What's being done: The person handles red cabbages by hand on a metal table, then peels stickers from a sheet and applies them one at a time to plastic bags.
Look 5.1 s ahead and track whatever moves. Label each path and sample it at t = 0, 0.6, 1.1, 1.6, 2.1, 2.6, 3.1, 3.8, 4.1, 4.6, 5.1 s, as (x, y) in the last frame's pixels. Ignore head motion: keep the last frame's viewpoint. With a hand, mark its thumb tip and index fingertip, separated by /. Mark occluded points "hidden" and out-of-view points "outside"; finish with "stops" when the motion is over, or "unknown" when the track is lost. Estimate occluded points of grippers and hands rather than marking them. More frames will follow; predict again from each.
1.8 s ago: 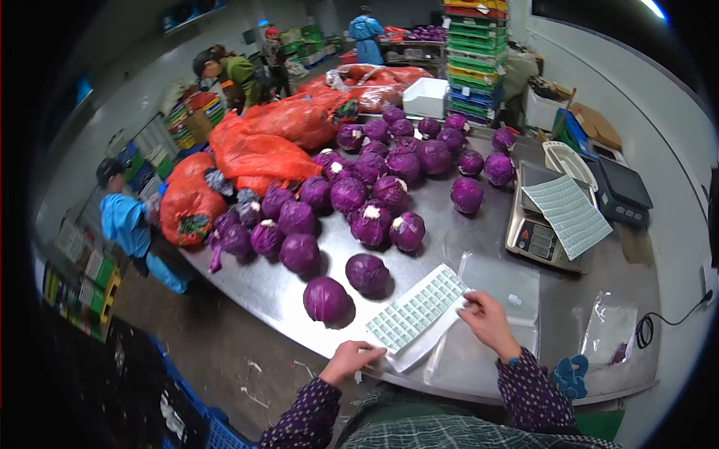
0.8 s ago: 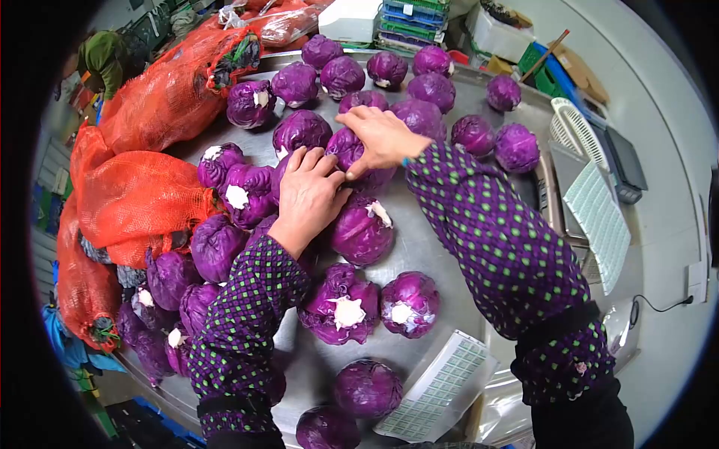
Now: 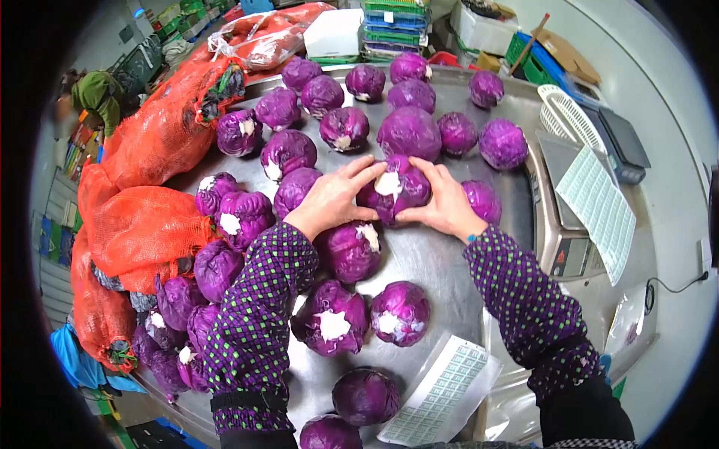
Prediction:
sheet of green stickers: (442, 393) (442, 393) (442, 393) (442, 393) (442, 393) (442, 393) (442, 393) (442, 393) (442, 393) (465, 446) outside
stack of clear plastic bags: (515, 398) (515, 398) (515, 398) (515, 398) (515, 398) (515, 398) (515, 398) (515, 398) (515, 398) (541, 396) (541, 401)
left hand: (371, 219)/(385, 166) (371, 205)/(392, 181) (368, 230)/(363, 233) outside outside outside outside (377, 444)/(372, 443) outside outside outside
right hand: (403, 218)/(415, 163) (398, 208)/(409, 160) (405, 260)/(416, 199) outside outside outside outside outside outside (569, 438)/(580, 423) outside

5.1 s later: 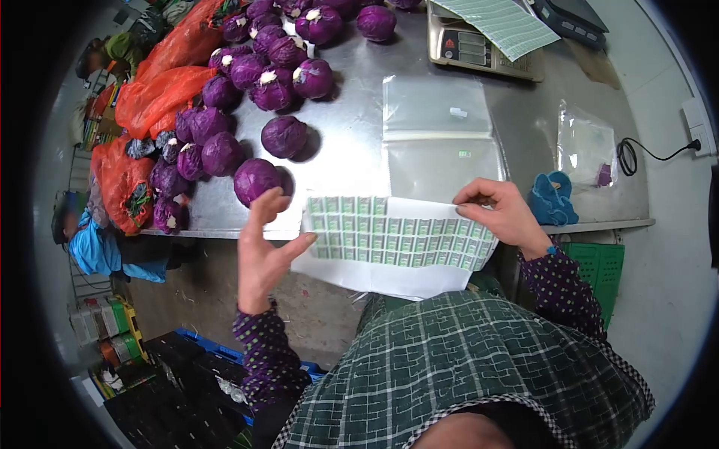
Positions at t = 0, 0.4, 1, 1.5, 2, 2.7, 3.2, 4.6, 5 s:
sheet of green stickers: (395, 241) (396, 248) (457, 259) (461, 221) (459, 235) (452, 241) (456, 246) (450, 240) (452, 241)
left hand: (310, 235)/(284, 195) (328, 222)/(320, 207) (431, 229)/(430, 226) (421, 191)/(425, 190) (432, 203)/(430, 208) (434, 201)/(432, 210) (441, 224)/(433, 225) (436, 214)/(432, 215) (443, 217)/(434, 219)
right hand: (462, 211)/(458, 204) (458, 229)/(453, 225) (468, 181)/(472, 171) (481, 133)/(482, 124) (450, 203)/(445, 189) (464, 153)/(467, 156) (453, 181)/(458, 180) (468, 157)/(479, 140) (453, 172)/(454, 170)

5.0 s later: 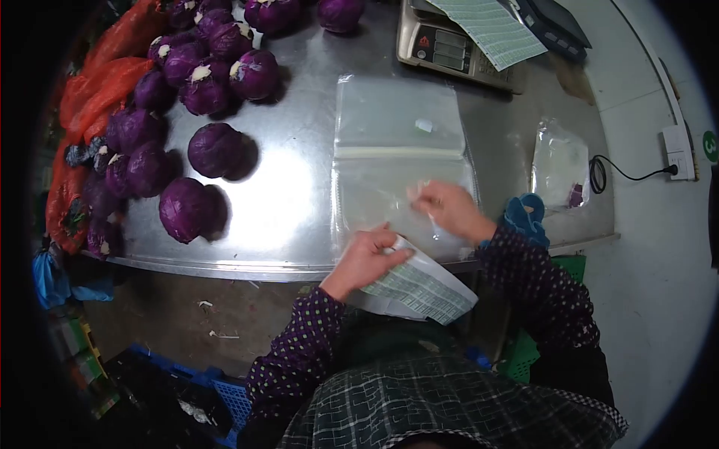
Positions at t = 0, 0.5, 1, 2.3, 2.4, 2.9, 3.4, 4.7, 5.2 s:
sheet of green stickers: (418, 286) (419, 282) (429, 279) (418, 288) (417, 282) (395, 262) (393, 278) (382, 283) (376, 289)
left hand: (408, 260)/(397, 262) (402, 250)/(397, 249) (393, 238)/(391, 240) (400, 244)/(400, 241) (395, 239)/(394, 239) (345, 232)/(346, 229) (339, 248)/(345, 241) (319, 238)/(323, 234) (307, 244)/(309, 242)
right hand: (419, 202)/(421, 199) (442, 177)/(453, 156) (480, 93)/(478, 95) (426, 195)/(429, 197) (488, 94)/(487, 101) (473, 247)/(472, 231) (476, 243)/(479, 240) (457, 264)/(456, 249) (428, 253)/(425, 245)

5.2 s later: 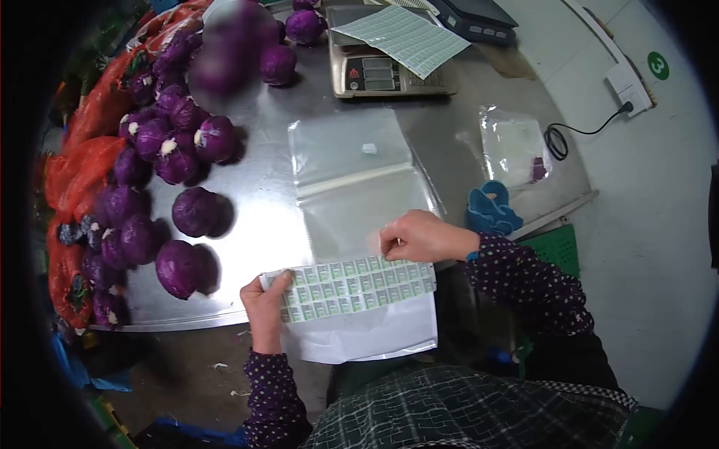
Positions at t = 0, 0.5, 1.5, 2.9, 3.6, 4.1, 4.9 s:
sheet of green stickers: (355, 301) (380, 297) (401, 293) (395, 290) (406, 304) (382, 273) (383, 289)
left hand: (286, 274)/(288, 272) (353, 267)/(348, 264) (372, 265)/(365, 257) (374, 266)/(370, 257) (381, 286)/(381, 276) (334, 246)/(335, 244) (335, 259)/(334, 259)
right hand: (393, 258)/(388, 251) (382, 196)/(392, 198) (391, 196)/(405, 182) (395, 161)/(393, 159) (382, 222)/(384, 217) (411, 248)/(403, 224) (390, 259)/(387, 250)

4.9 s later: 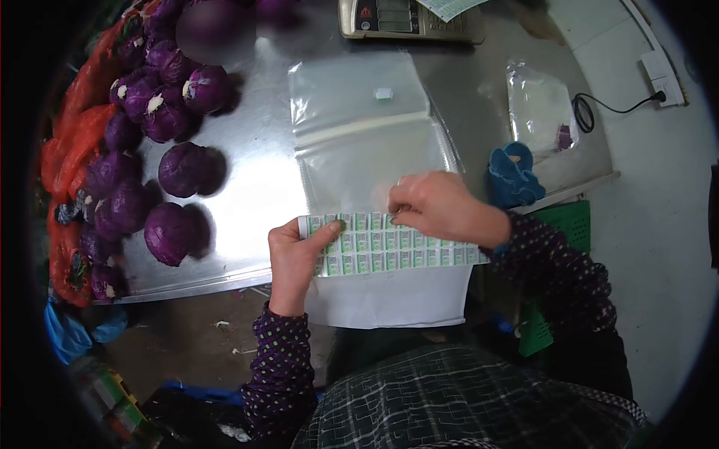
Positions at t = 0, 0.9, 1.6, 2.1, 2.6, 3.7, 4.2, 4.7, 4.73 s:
sheet of green stickers: (390, 260) (412, 270) (399, 258) (410, 259) (406, 259) (409, 265) (404, 261) (410, 265) (412, 265)
stack of clear plastic bags: (371, 135) (365, 140) (366, 137) (366, 136) (365, 137) (354, 141) (353, 140) (365, 141) (367, 139)
left hand: (335, 223)/(334, 222) (393, 250)/(387, 237) (377, 232)/(374, 223) (386, 231)/(381, 223) (387, 242)/(383, 229) (387, 232)/(381, 220) (380, 228)/(376, 219) stops
right hand: (400, 225)/(397, 213) (393, 184)/(400, 182) (396, 186)/(404, 165) (418, 86)/(423, 81) (388, 187)/(393, 176) (398, 199)/(405, 161) (401, 198)/(405, 165) (411, 187)/(413, 161) (422, 180)/(427, 155)

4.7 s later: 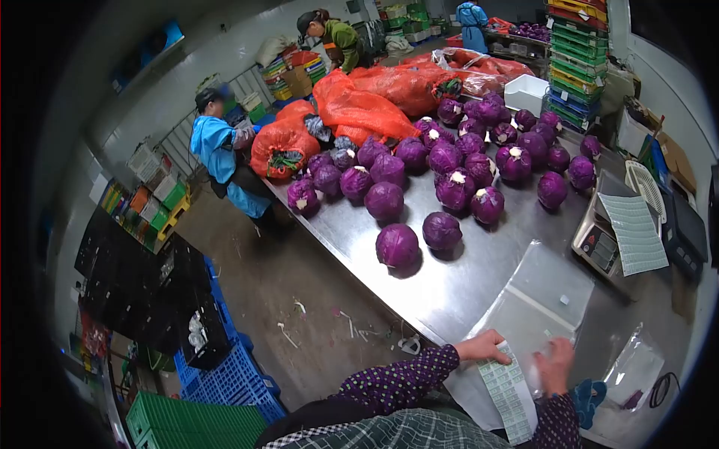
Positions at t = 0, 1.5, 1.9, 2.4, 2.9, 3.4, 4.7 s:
sheet of green stickers: (499, 393) (513, 376) (508, 381) (499, 360) (502, 383) (480, 389) (477, 390)
left hand: (508, 361)/(508, 359) (506, 347)/(506, 346) (510, 344)/(512, 339) (485, 326)/(486, 323) (506, 355)/(505, 352) (498, 349)/(483, 358) (500, 352)/(487, 363)
right hand: (543, 359)/(557, 347) (548, 336)/(552, 327) (469, 295)/(468, 259) (524, 354)/(531, 335) (517, 361)/(519, 350) (497, 365)/(504, 358) (500, 367)/(504, 364)

